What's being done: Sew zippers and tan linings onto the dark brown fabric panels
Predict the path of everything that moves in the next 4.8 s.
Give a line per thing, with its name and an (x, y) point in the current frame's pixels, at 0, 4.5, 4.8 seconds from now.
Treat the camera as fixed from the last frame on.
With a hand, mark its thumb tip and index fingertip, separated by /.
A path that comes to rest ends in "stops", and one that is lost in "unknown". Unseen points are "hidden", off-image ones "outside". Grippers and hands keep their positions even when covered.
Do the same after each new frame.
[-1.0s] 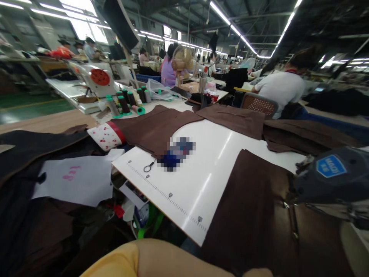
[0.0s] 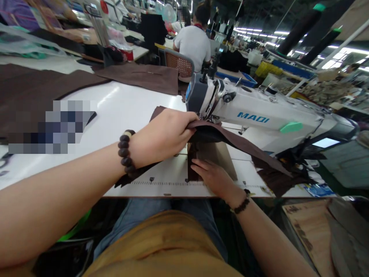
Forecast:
dark brown fabric panel with zipper and tan lining: (199, 132) (190, 179) (188, 174)
left hand: (188, 127)/(195, 131) (189, 193)/(195, 178) (188, 193)/(194, 178)
right hand: (201, 171)/(191, 167) (232, 157)/(227, 162) (204, 158)/(197, 147)

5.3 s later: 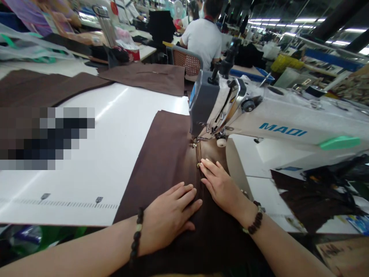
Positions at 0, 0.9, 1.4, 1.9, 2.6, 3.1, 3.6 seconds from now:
dark brown fabric panel with zipper and tan lining: (190, 192) (191, 177) (188, 164) (188, 160) stops
left hand: (197, 228)/(202, 203) (192, 196)/(198, 180) (192, 178)/(199, 166) (192, 177)/(197, 166) (192, 182)/(198, 166) (193, 179)/(198, 164) (193, 180)/(199, 162)
right hand: (204, 178)/(198, 165) (201, 160)/(197, 150) (200, 150)/(197, 147) (200, 149)/(199, 150) (200, 152)/(198, 149) (200, 152)/(198, 150) (200, 151)/(198, 147)

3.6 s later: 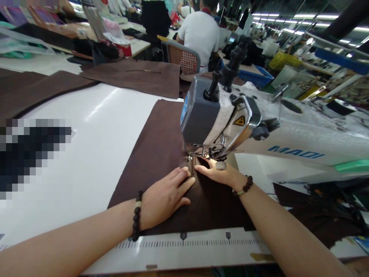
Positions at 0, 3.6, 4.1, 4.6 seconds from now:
dark brown fabric panel with zipper and tan lining: (183, 174) (229, 181) (226, 184) (231, 176)
left hand: (189, 201)/(196, 180) (174, 175)/(185, 168) (189, 173)/(189, 175) (184, 161)/(192, 164)

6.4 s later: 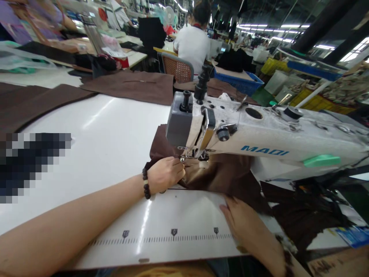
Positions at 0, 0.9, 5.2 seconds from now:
dark brown fabric panel with zipper and tan lining: (213, 173) (200, 177) (195, 178)
left hand: (187, 173)/(180, 176) (185, 187)/(181, 176) (184, 185)/(180, 164)
right hand: (226, 213)/(219, 202) (189, 173)/(186, 167) (202, 183)/(198, 169)

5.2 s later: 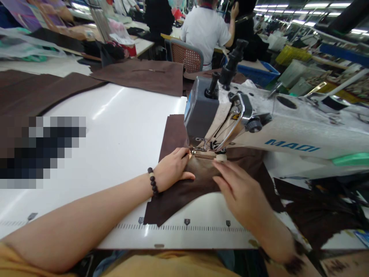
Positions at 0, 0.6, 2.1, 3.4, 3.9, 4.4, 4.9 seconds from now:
dark brown fabric panel with zipper and tan lining: (208, 171) (206, 169) (207, 166) (204, 190) (202, 190) (201, 191) (202, 193)
left hand: (195, 178)/(192, 156) (194, 179)/(191, 156) (194, 172)/(192, 154) (191, 183)/(193, 163) (189, 182)/(193, 162) (189, 180)/(193, 162) (188, 179)/(195, 166)
right hand: (217, 176)/(212, 163) (200, 164)/(196, 156) (200, 163)/(197, 153) (198, 175)/(196, 160) stops

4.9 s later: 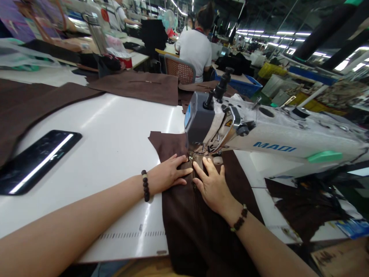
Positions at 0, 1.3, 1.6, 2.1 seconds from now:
dark brown fabric panel with zipper and tan lining: (201, 196) (204, 202) (205, 206) (207, 234)
left hand: (187, 183)/(193, 170) (185, 181)/(189, 171) (171, 250)/(195, 231) outside/(195, 269)
right hand: (195, 178)/(194, 163) (209, 185)/(198, 176) (217, 239)/(202, 217) outside/(208, 237)

